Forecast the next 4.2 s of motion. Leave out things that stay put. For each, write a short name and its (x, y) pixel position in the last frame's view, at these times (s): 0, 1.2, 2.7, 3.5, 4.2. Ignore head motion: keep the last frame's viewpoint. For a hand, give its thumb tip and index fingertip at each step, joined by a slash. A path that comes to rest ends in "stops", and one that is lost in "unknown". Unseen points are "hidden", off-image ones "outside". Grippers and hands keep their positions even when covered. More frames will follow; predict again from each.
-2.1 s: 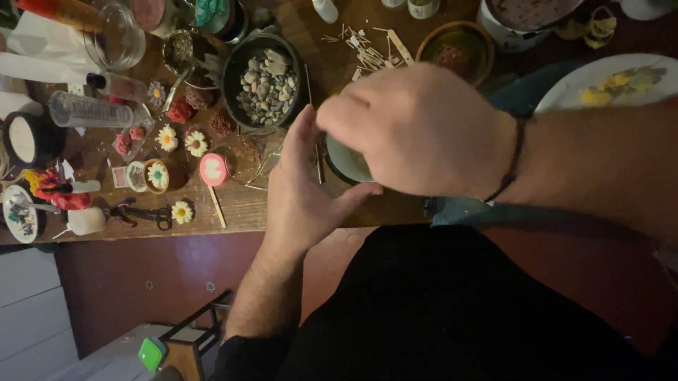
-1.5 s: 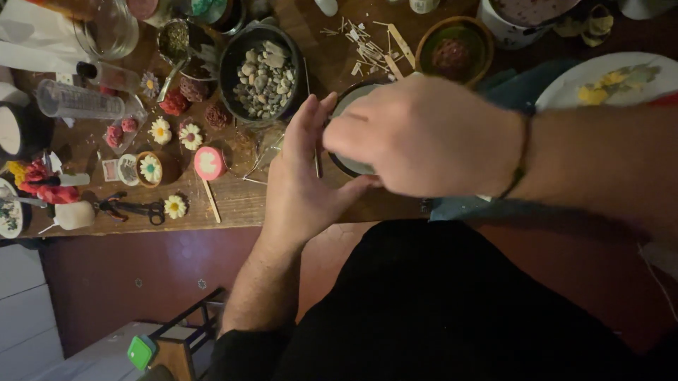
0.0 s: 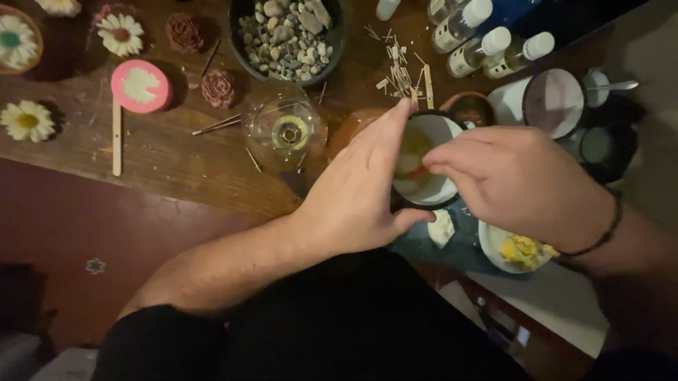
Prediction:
red-handled metal spoon: (417, 171) (407, 183) (426, 143) (421, 150) (440, 126)
left hand: (431, 224)/(405, 104) (409, 211)/(366, 112) (396, 212)/(364, 113) (360, 219)/(355, 200) (357, 221)/(361, 209)
right hand: (442, 164)/(429, 163) (435, 183)/(424, 176) (452, 139)/(439, 140) (457, 148)/(438, 143) (473, 140)/(451, 134)

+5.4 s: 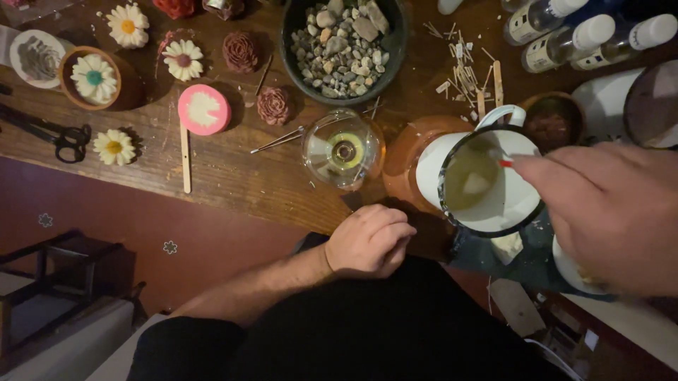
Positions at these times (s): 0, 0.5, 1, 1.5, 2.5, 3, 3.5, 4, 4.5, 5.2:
red-handled metal spoon: (504, 163) (519, 178) (512, 177) (511, 171) (501, 164) (521, 174) (508, 172) (485, 191) (510, 161) (522, 165)
left hand: (407, 239)/(412, 228) (410, 237)/(413, 228) (411, 238)/(415, 227) (411, 236)/(415, 226) (412, 234)/(415, 223) (409, 233)/(413, 221) (407, 237)/(411, 221) (407, 236)/(411, 220) (410, 233)/(414, 221) (415, 226)/(415, 221)
right hand: (560, 182)/(505, 166) (567, 198)/(533, 183) (539, 196)/(528, 182) (543, 196)/(526, 178) (548, 176)/(517, 168) (569, 195)/(536, 185) (580, 204)/(516, 180) (545, 200)/(503, 189) (544, 184)/(519, 171) (548, 207)/(539, 179)

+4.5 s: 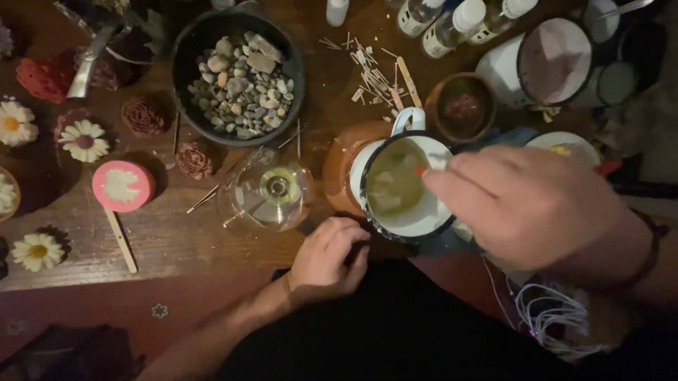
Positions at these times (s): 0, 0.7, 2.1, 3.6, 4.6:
red-handled metal spoon: (420, 170) (428, 180) (399, 192) (395, 183) (407, 162)
right hand: (454, 185)/(431, 177) (462, 207)/(450, 181) (429, 210)/(411, 192) (414, 196)/(410, 183) (449, 176)/(421, 163)

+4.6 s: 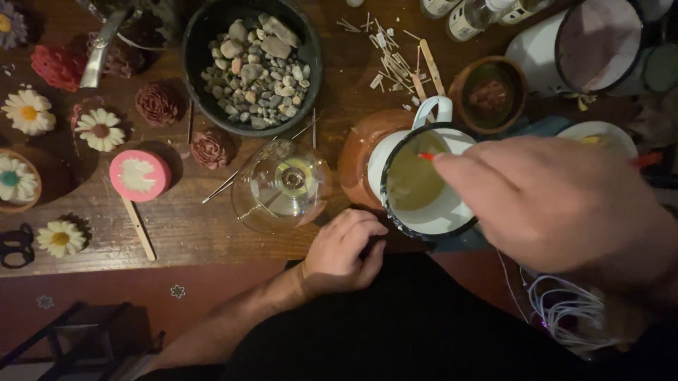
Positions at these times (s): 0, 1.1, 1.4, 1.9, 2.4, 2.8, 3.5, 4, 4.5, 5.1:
red-handled metal spoon: (425, 157) (429, 195) (428, 161) (435, 152) (454, 161) (439, 174) stops
digital probe thermometer: hidden hidden hidden hidden hidden (442, 211) (442, 211) (445, 201) (437, 271) (506, 252)
left hand: (383, 239)/(383, 230) (383, 243)/(385, 231) (380, 248)/(382, 234) (371, 255)/(373, 243) (372, 250)/(376, 242) (368, 246)/(371, 242) (396, 259)/(398, 252) (465, 248)/(459, 228) (463, 315)/(455, 280) (544, 306)/(539, 267)
right hand: (471, 176)/(440, 160) (475, 201)/(435, 188) (482, 181)/(430, 169) (459, 174)/(438, 159) (474, 183)/(469, 165) (566, 266)/(549, 235) (539, 283)/(516, 254) (553, 288)/(520, 259) (558, 287)/(531, 267) (566, 298)/(537, 276)

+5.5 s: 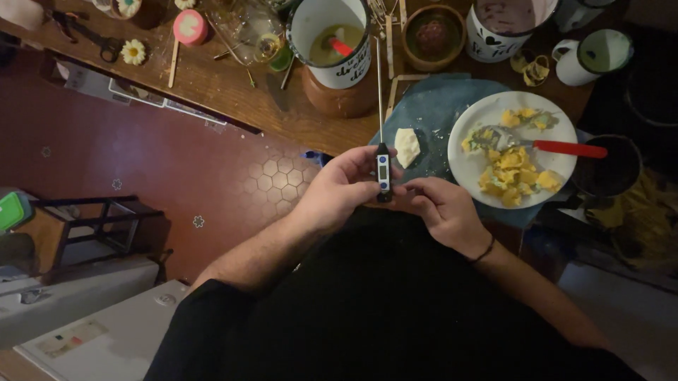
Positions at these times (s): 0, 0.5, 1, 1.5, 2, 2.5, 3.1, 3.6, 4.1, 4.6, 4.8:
digital probe thermometer: (382, 146) (379, 147) (377, 149) (376, 148) (375, 146) (375, 145) (376, 145) (376, 146) (374, 147) (368, 151) (361, 154)
left hand: (382, 189)/(393, 152) (377, 192)/(392, 155) (373, 192)/(389, 158) (376, 191)/(388, 159) (376, 188)/(388, 157) (375, 188)/(388, 156) (375, 187)/(386, 152) (375, 189)/(385, 149) (363, 164)/(384, 148) (361, 165)/(380, 155) (357, 161)/(374, 154)
right hand: (412, 194)/(402, 184) (409, 194)/(401, 183) (408, 195)/(401, 183) (408, 193)/(401, 180) (407, 193)/(400, 181) (407, 193)/(401, 180) (405, 191)/(400, 178) (407, 192)/(400, 180) (408, 192)/(402, 178) (378, 227)/(399, 179) (361, 216)/(388, 172)

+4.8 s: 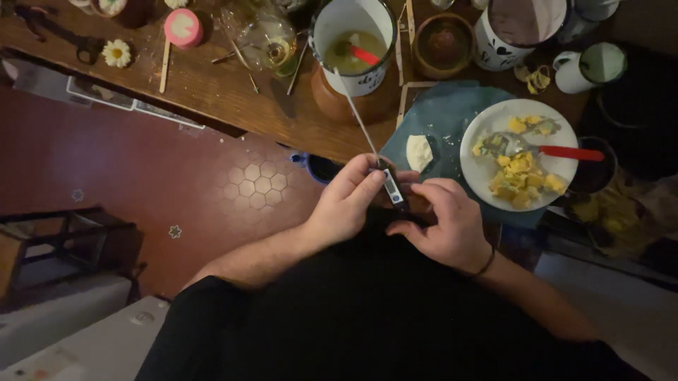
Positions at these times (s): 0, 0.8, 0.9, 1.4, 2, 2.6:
digital probe thermometer: (382, 165) (543, 71) (519, 45) outside outside outside
left hand: (386, 174)/(401, 166) (287, 135)/(289, 133) (278, 123)/(285, 124) (261, 106)/(278, 113) (263, 110)/(279, 113) (264, 114)/(273, 119)
right hand: (389, 228)/(415, 184) (612, 95)/(634, 47) (604, 41)/outside outside outside outside

